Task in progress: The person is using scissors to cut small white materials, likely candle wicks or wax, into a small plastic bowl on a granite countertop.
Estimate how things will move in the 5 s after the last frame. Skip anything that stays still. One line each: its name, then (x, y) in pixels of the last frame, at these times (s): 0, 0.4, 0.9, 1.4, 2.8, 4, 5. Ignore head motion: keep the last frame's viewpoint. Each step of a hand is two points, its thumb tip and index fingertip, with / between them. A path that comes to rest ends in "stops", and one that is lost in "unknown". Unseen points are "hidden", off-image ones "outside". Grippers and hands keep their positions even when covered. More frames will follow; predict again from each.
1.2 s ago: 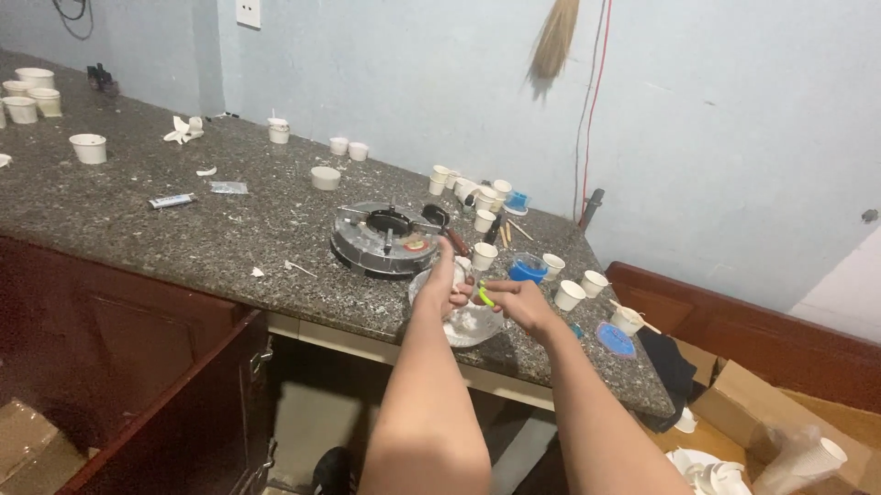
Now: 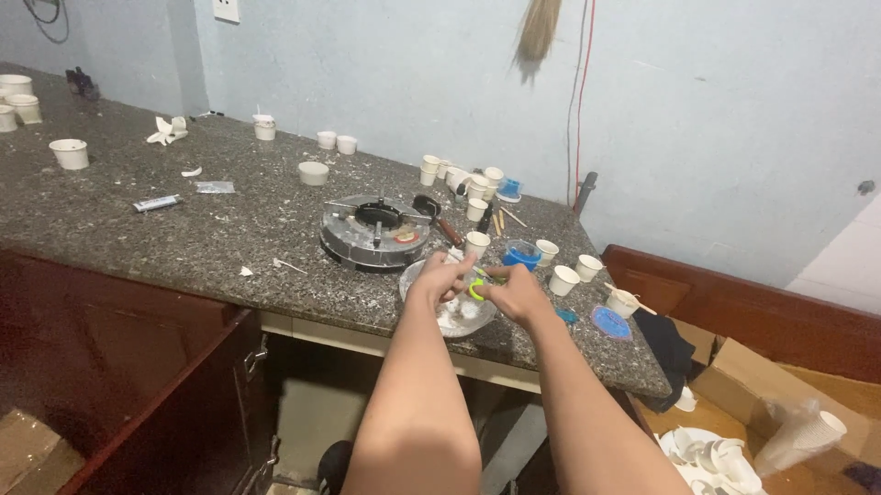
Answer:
left hand: (475, 256)/(451, 259) (474, 259)/(449, 265) (443, 233)/(454, 266) (427, 224)/(447, 254) (470, 255)/(448, 260) (434, 231)/(448, 262) (471, 257)/(465, 274)

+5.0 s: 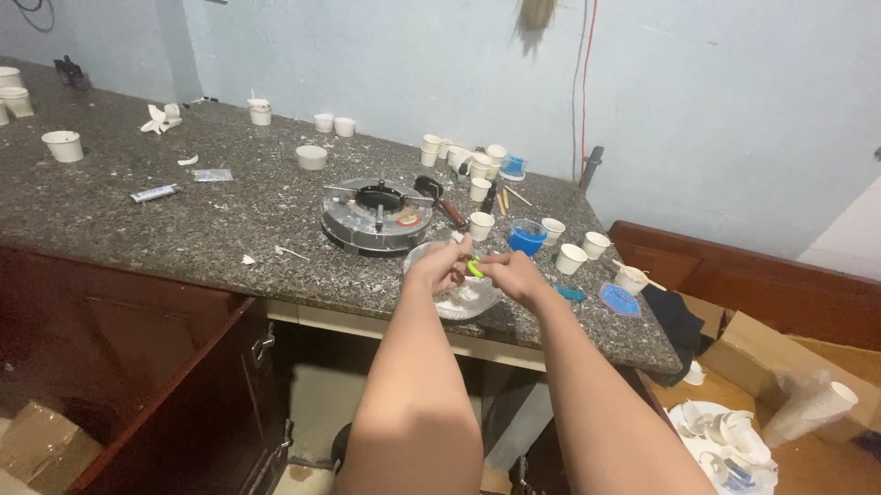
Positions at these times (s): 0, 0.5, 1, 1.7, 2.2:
green-handled scissors: (474, 267) (482, 261) (473, 262) (453, 266) (455, 275)
left hand: (474, 237)/(468, 254) (477, 228)/(463, 236) (477, 234)/(451, 233) (464, 240)/(443, 247) (467, 244)/(444, 274)
right hand: (473, 267)/(482, 258) (476, 262)/(472, 256) (470, 261)/(477, 254) (452, 276)/(466, 270) (461, 277)/(472, 291)

